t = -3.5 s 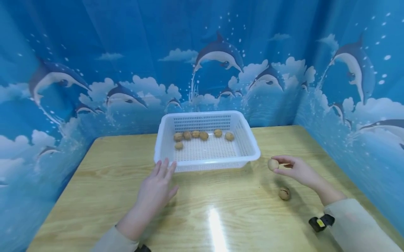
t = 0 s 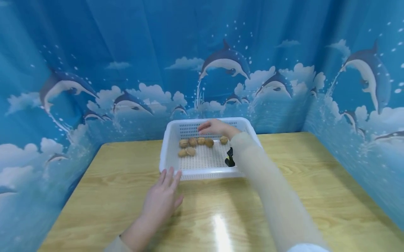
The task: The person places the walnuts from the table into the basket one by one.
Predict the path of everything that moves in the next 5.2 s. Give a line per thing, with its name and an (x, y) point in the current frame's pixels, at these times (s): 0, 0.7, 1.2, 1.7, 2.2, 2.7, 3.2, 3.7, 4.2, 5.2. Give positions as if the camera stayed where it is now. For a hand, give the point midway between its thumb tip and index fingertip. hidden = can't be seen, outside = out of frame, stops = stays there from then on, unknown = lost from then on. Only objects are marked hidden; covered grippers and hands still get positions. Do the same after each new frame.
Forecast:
walnut with cracked shell: (293, 205) (293, 205) (293, 205) (293, 205) (293, 203) (291, 190) (275, 162) (248, 146) (234, 134) (211, 127)
right hand: (198, 131) (226, 129) (263, 150) (291, 183) (292, 202) (290, 189) (275, 162) (248, 145) (233, 133) (211, 128)

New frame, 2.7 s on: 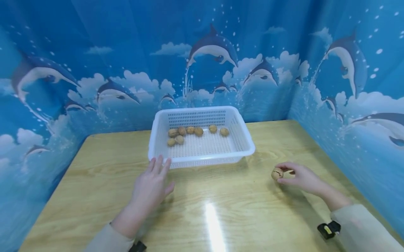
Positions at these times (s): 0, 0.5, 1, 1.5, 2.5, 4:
walnut with cracked shell: (277, 174) (262, 148) (237, 133) (223, 122) (200, 117) (188, 137)
right hand: (276, 173) (262, 148) (236, 132) (222, 121) (200, 117) (201, 117)

